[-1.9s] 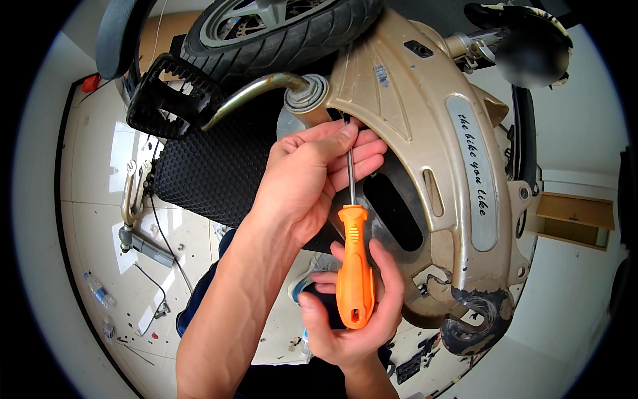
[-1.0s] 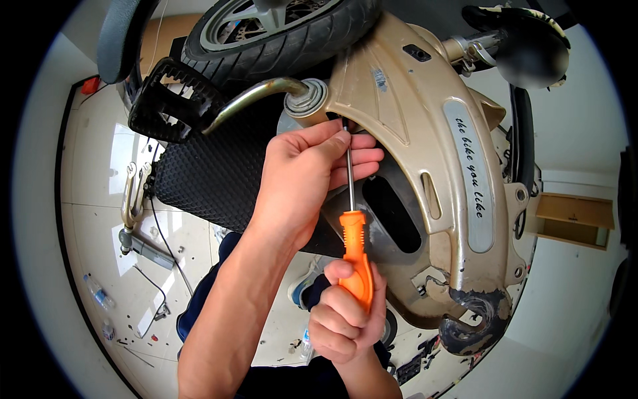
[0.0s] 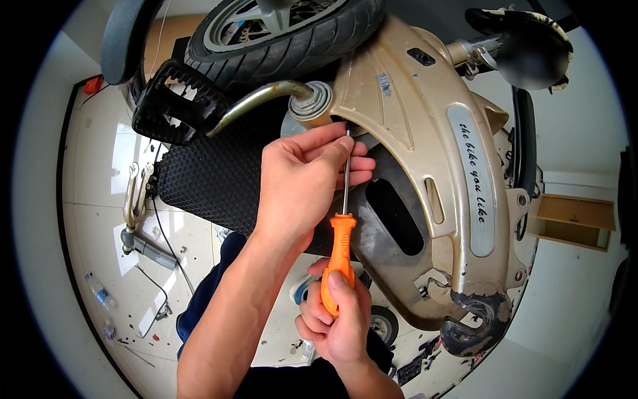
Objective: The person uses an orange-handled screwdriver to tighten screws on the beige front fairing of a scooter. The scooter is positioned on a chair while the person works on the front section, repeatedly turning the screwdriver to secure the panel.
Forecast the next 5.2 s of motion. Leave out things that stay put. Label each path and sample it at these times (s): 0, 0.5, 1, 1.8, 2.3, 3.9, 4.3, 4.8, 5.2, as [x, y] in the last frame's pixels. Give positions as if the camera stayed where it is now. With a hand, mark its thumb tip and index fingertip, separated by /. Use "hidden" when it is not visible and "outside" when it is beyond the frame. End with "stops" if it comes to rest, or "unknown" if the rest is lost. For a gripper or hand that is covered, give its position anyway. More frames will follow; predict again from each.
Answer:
orange-handled screwdriver: [342, 238] [357, 237] [356, 237] [358, 238] [361, 239] [361, 237] [369, 236] stops
right hand: [334, 272]/[312, 270] [363, 279]/[337, 256] [355, 283]/[340, 252] [368, 285]/[337, 258] [371, 282]/[340, 257] [339, 285]/[356, 266] [342, 286]/[375, 262] [356, 289]/[391, 256] [383, 287]/[375, 252]

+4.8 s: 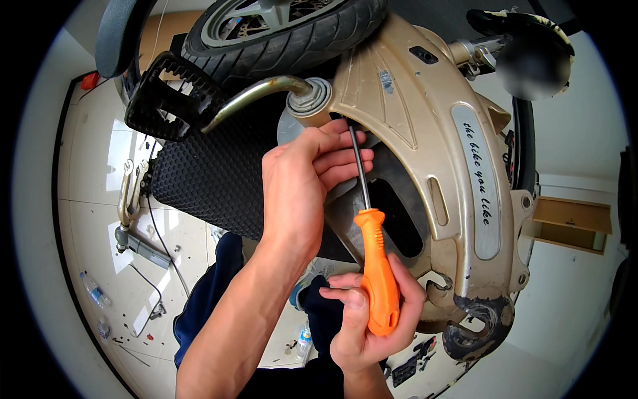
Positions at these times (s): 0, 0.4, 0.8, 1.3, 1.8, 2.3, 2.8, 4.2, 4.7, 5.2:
orange-handled screwdriver: [372, 236] [371, 238] [371, 236] [350, 239] [340, 233] [344, 236] [334, 237] [355, 234] [337, 240] [347, 238]
left hand: [326, 133]/[348, 126] [327, 137]/[346, 127] [322, 137]/[347, 126] [325, 132]/[349, 129] [349, 151]/[368, 150] [354, 149]/[367, 149] [357, 146]/[351, 157] [357, 137]/[371, 153] [349, 130]/[374, 161] [347, 129]/[372, 142]
right hand: [354, 291]/[390, 258] [382, 290]/[374, 254] [410, 287]/[364, 250] [384, 279]/[327, 252] [353, 266]/[312, 254] [364, 263]/[316, 239] [340, 281]/[326, 236] [335, 291]/[321, 271] [306, 286]/[358, 259] [314, 285]/[363, 255]

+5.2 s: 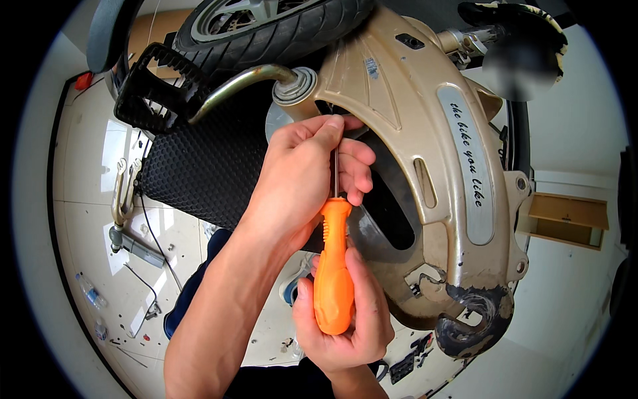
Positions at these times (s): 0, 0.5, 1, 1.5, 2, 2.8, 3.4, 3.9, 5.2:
orange-handled screwdriver: [335, 229] [357, 225] [358, 226] [352, 226] [352, 227] [366, 224] [359, 227] [344, 228] [332, 231]
left hand: [334, 120]/[360, 132] [336, 122]/[361, 131] [332, 124]/[348, 118] [322, 130]/[335, 115] [320, 128]/[335, 115] [317, 122]/[338, 116] [341, 127]/[354, 130] [340, 128]/[349, 127] [336, 134]/[336, 126]
right hand: [303, 279]/[351, 247] [360, 284]/[371, 241] [386, 282]/[376, 239] [369, 288]/[363, 242] [329, 285]/[364, 240] [387, 277]/[384, 234] [346, 282]/[374, 236] [383, 273]/[315, 245] [321, 294]/[320, 282]

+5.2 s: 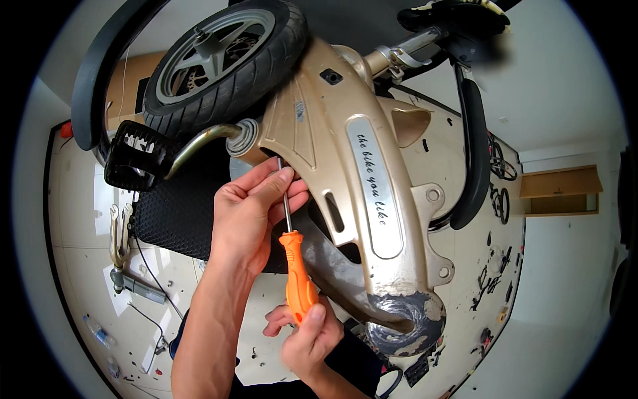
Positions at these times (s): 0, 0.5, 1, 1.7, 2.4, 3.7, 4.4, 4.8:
orange-handled screwdriver: [294, 253] [287, 255] [306, 254] [258, 285] hidden hidden [291, 258] [313, 251]
left hand: [285, 171]/[288, 162] [284, 166]/[291, 160] [289, 166]/[298, 162] [243, 179]/[261, 170] [256, 158]/[261, 158] [361, 163]/[351, 157] [279, 172]/[285, 178] [294, 162]/[303, 174]
right hand: [294, 308]/[294, 298] [290, 312]/[287, 296] [306, 306]/[320, 284] [262, 305]/[304, 280] [263, 309]/[247, 292] [311, 257]/[283, 260] [279, 313]/[318, 280] [308, 300]/[300, 294]

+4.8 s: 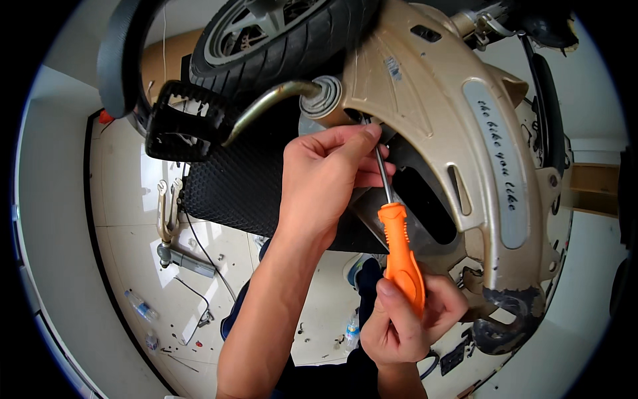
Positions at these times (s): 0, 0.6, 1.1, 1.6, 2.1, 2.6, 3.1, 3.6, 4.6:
orange-handled screwdriver: [396, 230] [394, 231] [402, 226] [415, 221] [415, 222] [414, 225] [404, 224] stops
left hand: [374, 128]/[383, 141] [380, 127]/[392, 142] [366, 120]/[390, 137] [370, 130]/[389, 134] [375, 122]/[391, 129] [384, 126]/[397, 128] [376, 126]/[396, 120] [378, 123]/[394, 121] [369, 121]/[392, 123]
right hand: [384, 286]/[380, 280] [388, 278]/[390, 266] [388, 265]/[422, 259] [423, 246]/[437, 246] [445, 271]/[427, 262] [416, 283]/[436, 256] [447, 286]/[377, 273] [439, 293]/[395, 291] [438, 288]/[405, 269]

